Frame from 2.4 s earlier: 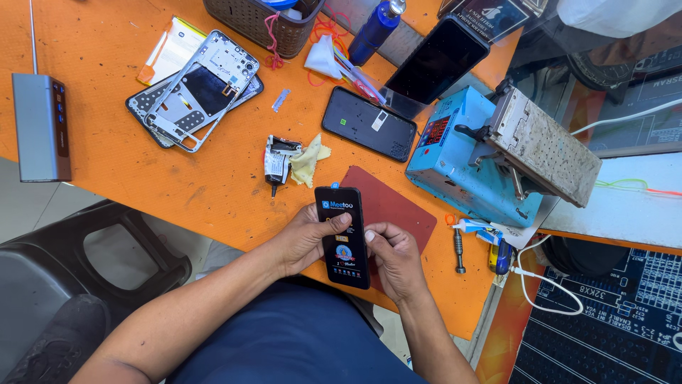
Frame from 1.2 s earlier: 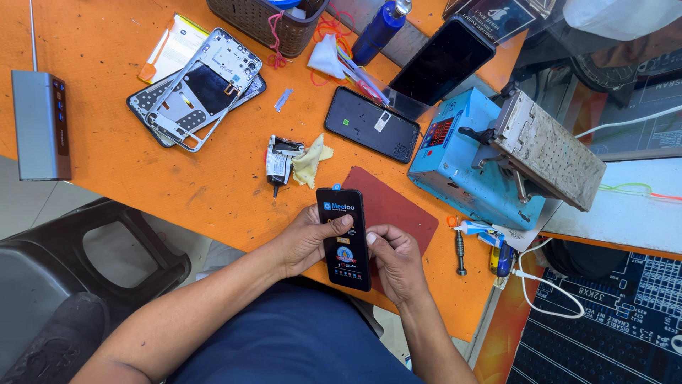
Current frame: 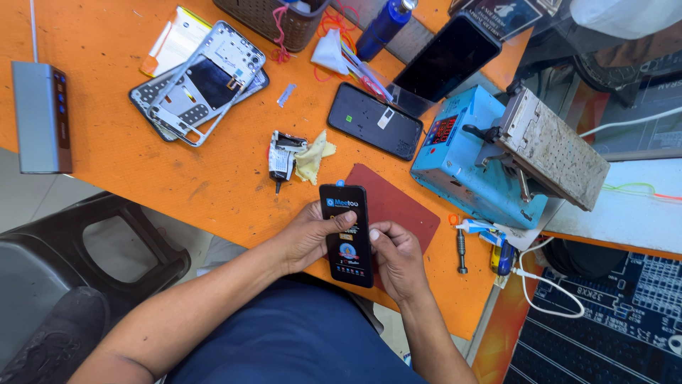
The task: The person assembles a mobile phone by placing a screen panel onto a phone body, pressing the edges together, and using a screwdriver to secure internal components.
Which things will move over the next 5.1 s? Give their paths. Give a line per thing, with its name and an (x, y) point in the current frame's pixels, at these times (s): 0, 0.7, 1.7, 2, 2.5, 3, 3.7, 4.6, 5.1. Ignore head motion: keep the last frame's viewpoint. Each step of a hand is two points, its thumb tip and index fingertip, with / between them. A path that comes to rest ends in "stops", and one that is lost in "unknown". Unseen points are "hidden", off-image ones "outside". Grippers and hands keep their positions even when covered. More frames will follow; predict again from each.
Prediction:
phone with printed black screen film: (346, 236) (371, 228) (455, 249) (368, 226) (324, 219) (322, 238) (323, 227) (331, 232) (332, 228)
silver phone midframe: (207, 83) (207, 83) (366, 223) (374, 217) (383, 200) (418, 229) (400, 220) (342, 226) (346, 226)
left hand: (352, 216)/(355, 215) (277, 177)/(264, 159) (362, 257)/(356, 210) (398, 267)/(373, 197) (334, 196)/(346, 188) (290, 193)/(352, 200) (288, 182)/(355, 189) (303, 192)/(360, 188) (311, 191)/(355, 187)
right hand: (372, 233)/(367, 232) (382, 236)/(375, 230) (460, 264)/(457, 247) (379, 262)/(388, 251) (376, 206)/(376, 197) (429, 242)/(432, 230) (383, 248)/(401, 206) (321, 254)/(349, 207) (338, 243)/(345, 218)

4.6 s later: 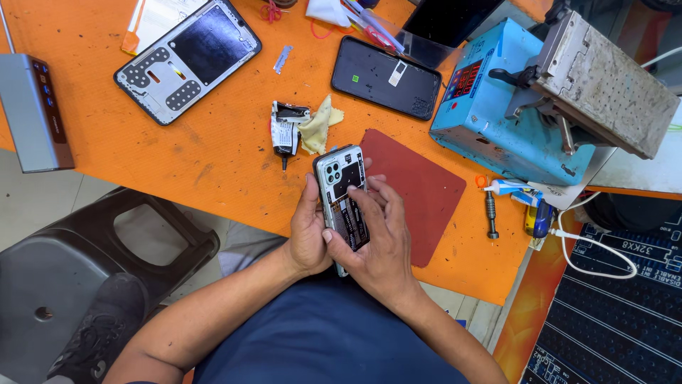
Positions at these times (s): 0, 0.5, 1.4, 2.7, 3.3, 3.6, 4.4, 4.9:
phone with printed black screen film: (338, 213) (339, 209) (340, 205) (343, 198) stops
silver phone midframe: (347, 208) (352, 208) (351, 200) (355, 198) (353, 201) (356, 198) (359, 195) (361, 194)
left hand: (304, 173)/(367, 164) (314, 171)/(362, 163) (316, 169)/(374, 184) (321, 175)/(363, 158) (322, 171)/(379, 179) (319, 170)/(382, 174) (321, 170)/(381, 164) (322, 170)/(375, 154)
right hand: (329, 237)/(356, 186) (346, 225)/(352, 198) (346, 220)/(352, 188) (348, 222)/(351, 189) stops

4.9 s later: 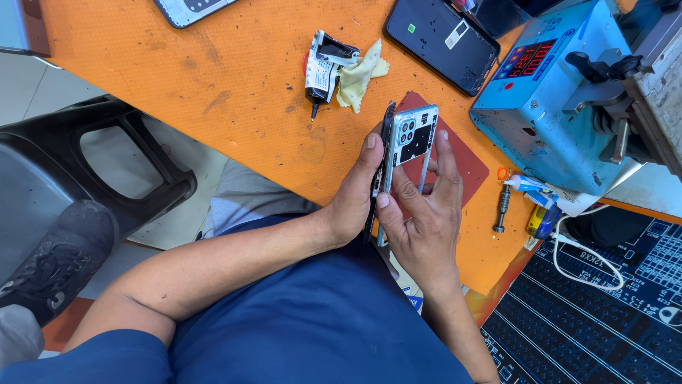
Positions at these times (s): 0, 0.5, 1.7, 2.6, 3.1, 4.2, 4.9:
phone with printed black screen film: (378, 172) (377, 176) (375, 175) (372, 181) (374, 179) (447, 215) (456, 216)
silver phone midframe: (405, 173) (402, 173) (391, 176) (383, 180) (377, 179) (447, 215) (457, 215)
left hand: (370, 136)/(423, 130) (370, 138)/(419, 130) (363, 137)/(420, 167) (355, 134)/(409, 152) (351, 134)/(404, 152) (464, 242)/(484, 218) (459, 236)/(491, 225)
right hand: (380, 197)/(391, 164) (378, 201)/(385, 165) (377, 199)/(388, 164) (366, 199)/(415, 143) (352, 207)/(405, 138) (454, 246)/(467, 222) (466, 238)/(483, 219)

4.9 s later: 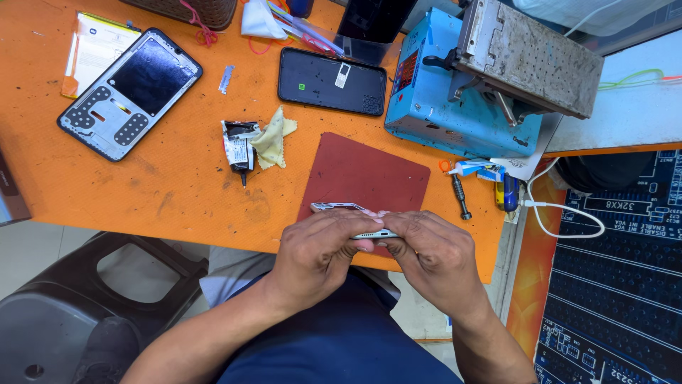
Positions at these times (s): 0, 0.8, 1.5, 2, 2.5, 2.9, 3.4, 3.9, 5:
phone with printed black screen film: (357, 223) (337, 214) (342, 234) (353, 253) (351, 251) (364, 243) (359, 200) (350, 190) (353, 197)
silver phone midframe: (357, 222) (320, 197) (343, 236) (353, 253) (351, 251) (367, 240) hidden hidden hidden
left hand: (366, 238)/(377, 220) (328, 205)/(330, 192) (347, 251)/(349, 231) (361, 281)/(367, 265) (359, 274)/(364, 259) (351, 252)/(354, 235) (238, 186)/(250, 160) (57, 132)/(71, 132) (308, 259)/(310, 249)
right hand: (380, 237)/(382, 217) (359, 217)/(360, 205) (360, 231)/(357, 214) (359, 257)/(362, 235) (349, 262)/(358, 233) (366, 260)/(372, 237) (413, 206)/(406, 196) (395, 202)/(390, 196) (394, 212)/(391, 207)

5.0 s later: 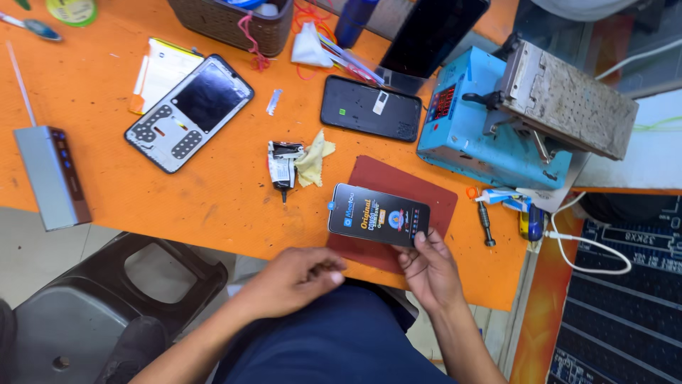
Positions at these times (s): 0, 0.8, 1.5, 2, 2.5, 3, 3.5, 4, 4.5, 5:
phone with printed black screen film: (379, 217) (267, 226) (271, 218) (273, 213) (271, 212) (224, 173) (224, 168) (217, 166) stops
pink string with ejector pin: (254, 43) (254, 43) (254, 43) (259, 45) (254, 35) (288, 85) (279, 86) (271, 88) (265, 89) (269, 95)
left hand: (337, 276)/(338, 266) (292, 240)/(301, 201) (293, 230)/(307, 192) (292, 221)/(309, 185) (288, 220)/(307, 184) (197, 158)/(241, 139) (192, 148)/(242, 136) (189, 148)/(235, 131) stops
right hand: (420, 235)/(417, 229) (369, 242)/(362, 240) (311, 86)/(310, 72) (279, 67)/(286, 58) (259, 64)/(265, 57) (325, 160)/(315, 133) (304, 170)/(295, 153) (285, 170)/(283, 159) (272, 180)/(271, 172) (266, 184)/(273, 179)

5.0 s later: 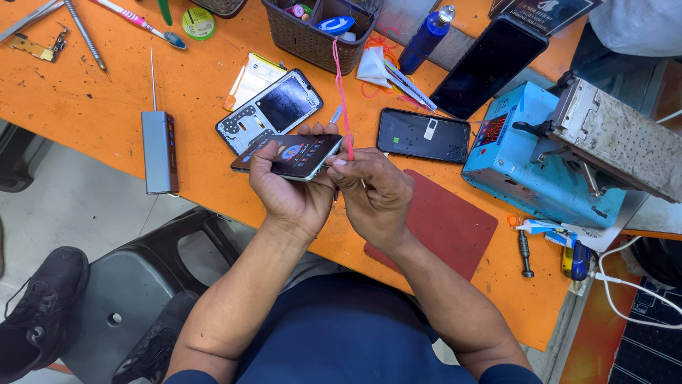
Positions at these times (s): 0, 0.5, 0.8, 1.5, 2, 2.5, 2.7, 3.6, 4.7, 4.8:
phone with printed black screen film: (288, 156) (285, 157) (283, 157) (282, 161) (279, 164) (287, 171) (309, 187) (411, 249) (403, 230) (393, 225)
silver phone midframe: (322, 160) (320, 163) (318, 162) (320, 165) hidden hidden hidden (411, 248) (403, 227) (388, 204)
pink string with ejector pin: (342, 96) (339, 93) (340, 93) (339, 95) (334, 96) (346, 56) stops
left hand: (270, 139)/(305, 129) (268, 141)/(301, 130) (266, 140)/(301, 129) (267, 145)/(299, 132) (267, 148)/(298, 134) (282, 164)/(310, 145) (321, 198)/(346, 173) (390, 252)/(414, 237) (401, 240)/(401, 226) (390, 227)/(391, 215)
right hand: (329, 172)/(336, 167) (334, 166)/(339, 161) (331, 168)/(337, 162) (331, 172)/(339, 168) (329, 173)/(337, 170) (337, 202)/(358, 148) (387, 188)/(394, 166) (424, 260)/(436, 228) (421, 239)/(428, 216) (406, 238)/(413, 224)

